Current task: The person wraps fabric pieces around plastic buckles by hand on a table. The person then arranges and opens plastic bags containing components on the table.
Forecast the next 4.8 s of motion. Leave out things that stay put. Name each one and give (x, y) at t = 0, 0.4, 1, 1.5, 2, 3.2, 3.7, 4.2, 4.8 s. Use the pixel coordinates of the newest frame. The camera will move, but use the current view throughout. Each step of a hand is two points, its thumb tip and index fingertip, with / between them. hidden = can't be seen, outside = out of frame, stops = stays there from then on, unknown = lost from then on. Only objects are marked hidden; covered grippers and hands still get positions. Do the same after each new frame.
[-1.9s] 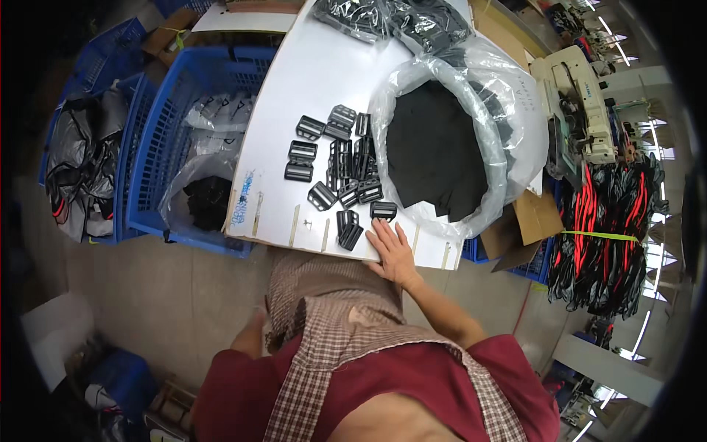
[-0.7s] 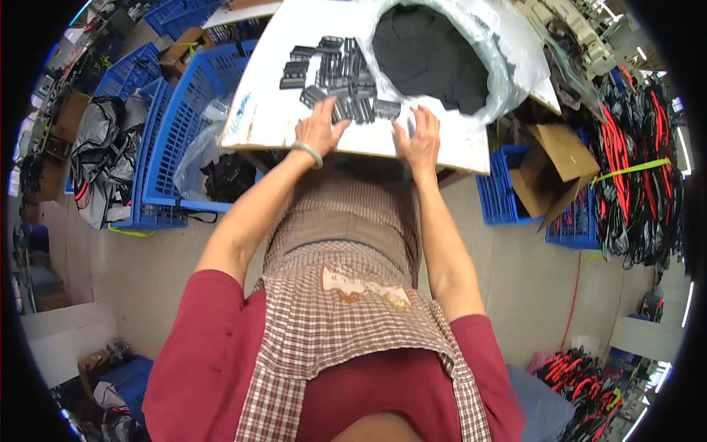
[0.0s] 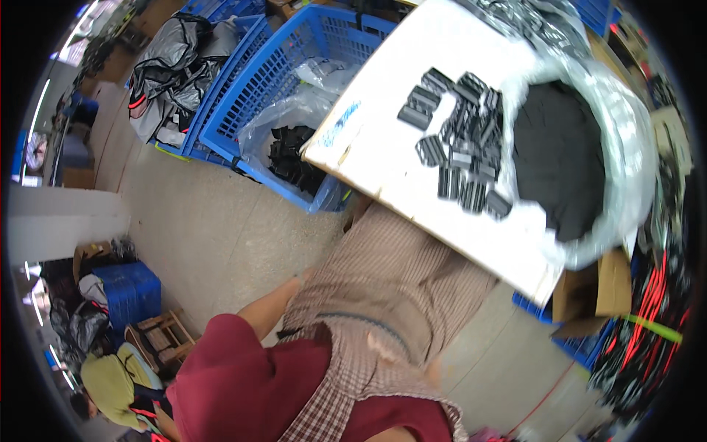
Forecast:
clear plastic bag of wrapped buckles: (289, 149) (289, 149) (289, 149) (289, 149) (315, 177) (290, 124) stops
left hand: (329, 268)/(332, 272) (347, 238)/(349, 240) (296, 193)/(299, 195) (297, 158)/(286, 156) (368, 157)/(361, 158) (306, 124)/(306, 122) (392, 161)/(382, 135) (435, 177)/(427, 130) (422, 160)/(411, 145)
right hand: (457, 315)/(454, 316) (481, 251)/(474, 256) (466, 259)/(455, 264) (329, 103)/(344, 99) (339, 110)/(344, 99) (324, 106)/(339, 99) (385, 130)/(388, 119) (531, 218)/(545, 213) (541, 197)/(548, 188)

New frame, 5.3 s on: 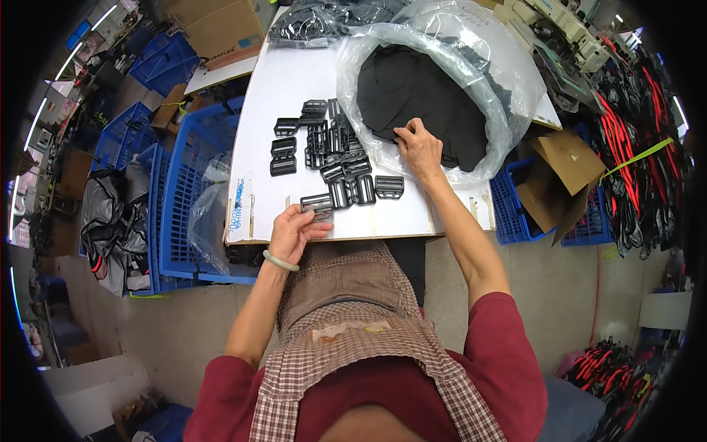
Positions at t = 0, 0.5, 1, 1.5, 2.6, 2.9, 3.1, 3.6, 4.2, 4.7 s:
black plastic buckle: (316, 206) (331, 199) (353, 211) (356, 228) (356, 251) (292, 248) (198, 261) hidden hidden hidden
black plastic buckle: (283, 167) (283, 167) (283, 167) (283, 167) (283, 167) (283, 167) (283, 167) (287, 173) (304, 201) (306, 210)
black fabric strip: (407, 116) (430, 96) (372, 167) (372, 199) (359, 245) (288, 232) (199, 255) hidden hidden hidden
black fabric strip: hidden hidden hidden hidden hidden hidden hidden (398, 96) (344, 183) (342, 195)
left hand: (312, 212)/(313, 209) (325, 209)/(327, 203) (349, 214)/(350, 200) (348, 231)/(349, 221) (361, 262)/(349, 224) (289, 260)/(280, 240) (211, 259)/(192, 251) (293, 177)/(274, 175) (306, 209)/(301, 199) (320, 219)/(312, 199)
right hand: (401, 141)/(401, 130) (445, 81)/(448, 91) (396, 153)/(399, 164) (389, 203)/(392, 216) (371, 232)/(374, 233) (360, 176)/(360, 175) (397, 120)/(377, 109) (414, 82)/(423, 95) (344, 190)/(348, 189) (340, 206)/(341, 200)

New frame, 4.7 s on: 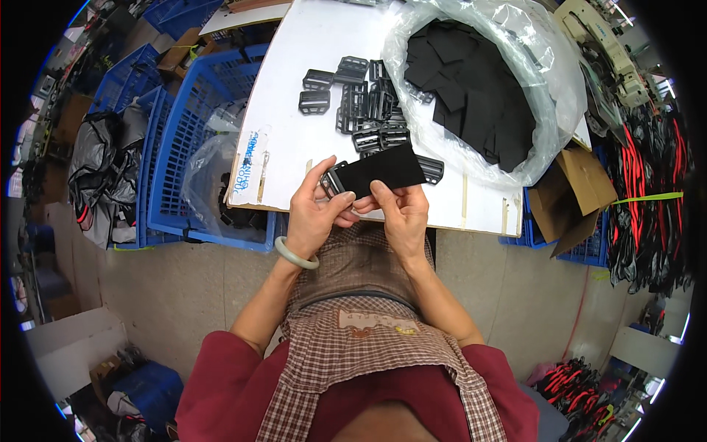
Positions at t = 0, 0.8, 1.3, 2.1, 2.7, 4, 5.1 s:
black plastic buckle: (336, 182) (379, 181) (394, 189) hidden hidden hidden hidden
black plastic buckle: (314, 102) (314, 102) (314, 102) (314, 102) (347, 130) (365, 148) hidden
black plastic buckle: (318, 80) (318, 80) (318, 80) (318, 80) (318, 80) (318, 80) (311, 115)
black fabric strip: (380, 171) (378, 191) (382, 190) hidden hidden hidden hidden
black fabric strip: hidden hidden hidden (430, 62) (395, 112) (366, 139) hidden
left hand: (350, 195)/(341, 169) (361, 194)/(361, 176) (381, 214)/(370, 159) (301, 142)/(287, 108) (349, 139)/(352, 136) (368, 171)/(347, 131) (199, 213)/(182, 218)
right hand: (377, 184)/(378, 176) (398, 183)/(403, 202) (414, 165)/(410, 179) (441, 77)/(432, 70) (411, 115)/(412, 124) (390, 137)/(393, 135) (315, 121)/(317, 96)

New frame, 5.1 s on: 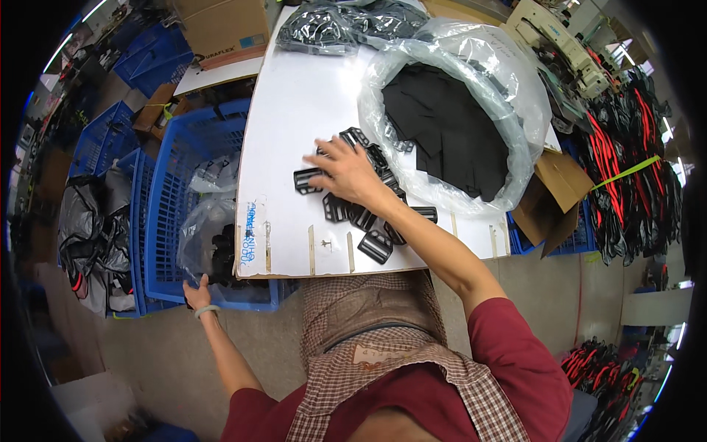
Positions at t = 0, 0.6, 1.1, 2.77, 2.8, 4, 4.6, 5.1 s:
black plastic buckle: hidden hidden hidden (410, 229) (411, 230) (407, 242) (204, 257) hidden
black fabric strip: hidden hidden hidden (442, 192) (442, 194) (409, 236) (206, 251) hidden
clear plastic bag of black fabric strips: (453, 122) (476, 121) (473, 120) (460, 125) stops
left hand: (202, 276)/(186, 282) (411, 150)/(403, 139) (391, 158)/(389, 155) (414, 229)/(406, 214) (413, 230)/(404, 213) (413, 251)/(400, 212) (212, 265)/(191, 253) (308, 196)/(302, 193)
right hand: (313, 184)/(311, 159) (433, 114)/(438, 118) (455, 115)/(453, 118) (451, 200)/(464, 211) (450, 203)/(462, 214) (431, 225)/(435, 220) (410, 135)/(422, 119) (438, 166)/(446, 176)

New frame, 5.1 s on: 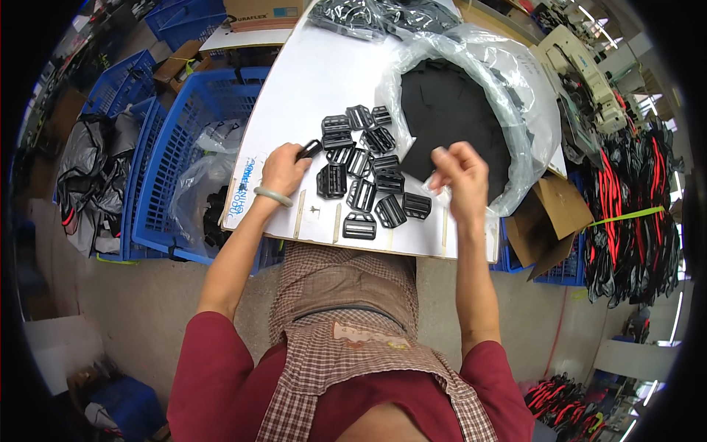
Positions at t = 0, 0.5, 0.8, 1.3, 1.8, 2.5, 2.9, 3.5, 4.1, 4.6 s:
black plastic buckle: (308, 150) (317, 186) (326, 191) (342, 183) (357, 198) hidden hidden hidden hidden hidden
black plastic buckle: (331, 181) (331, 181) (331, 181) (331, 181) (331, 181) (331, 181) (343, 172) (358, 185) (371, 197) (374, 194)
black fabric strip: (429, 152) (361, 149) (368, 168) (343, 194) (356, 192) hidden hidden hidden hidden hidden
black fabric strip: hidden hidden hidden hidden hidden (432, 113) (429, 157) (391, 158) (403, 181) (398, 199)
left hand: (307, 162)/(302, 159) (321, 184)/(316, 185) (333, 196)/(328, 181) (334, 195)/(332, 179) (362, 217)/(345, 167) (242, 212)/(224, 190) (347, 189)/(339, 154) (357, 185)/(353, 173) (372, 204)/(366, 170) (365, 208)/(368, 196)
right hand: (438, 151)/(445, 162) (358, 166)/(357, 167) (365, 186)/(363, 187) (360, 195)/(374, 217) (377, 185)/(378, 191) (427, 121)/(431, 114) (440, 160)/(442, 169) (398, 167)/(387, 170) (403, 197)/(409, 191) (396, 213)/(401, 202)

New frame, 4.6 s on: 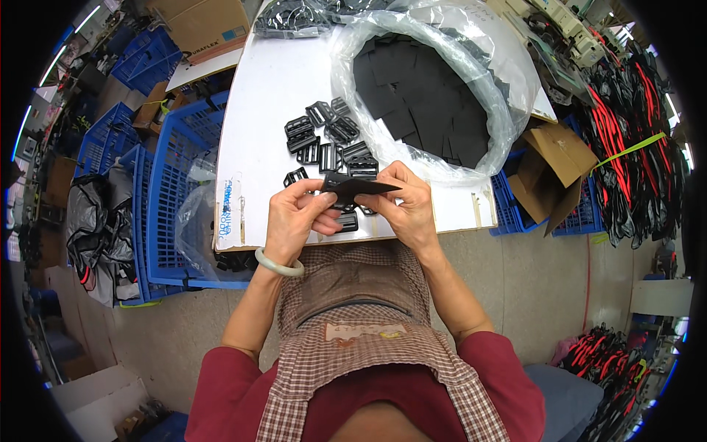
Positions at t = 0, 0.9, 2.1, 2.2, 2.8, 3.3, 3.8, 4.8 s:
black plastic buckle: (335, 187) (342, 188) (337, 209) (312, 212) hidden hidden hidden hidden
black plastic buckle: (296, 178) (296, 178) (296, 178) (296, 178) (304, 186) (302, 186) (301, 185) (319, 200)
black fabric strip: (362, 186) (351, 197) (336, 197) (316, 198) hidden hidden hidden hidden
black fabric strip: hidden hidden hidden hidden (398, 74) (314, 134) (313, 164) (320, 194)
left hand: (332, 202)/(334, 190) (332, 208)/(333, 188) (345, 225)/(324, 168) (314, 228)/(297, 185) (316, 205)/(301, 175) (293, 185)/(293, 181) (297, 194)/(293, 184) (328, 214)/(300, 163)
right hand: (361, 200)/(363, 187) (365, 183)/(371, 203) (354, 181)/(356, 188) (352, 159)/(354, 166) (402, 101)/(410, 94) (321, 151)/(333, 156) (325, 168)/(334, 176) (335, 176)/(341, 182)

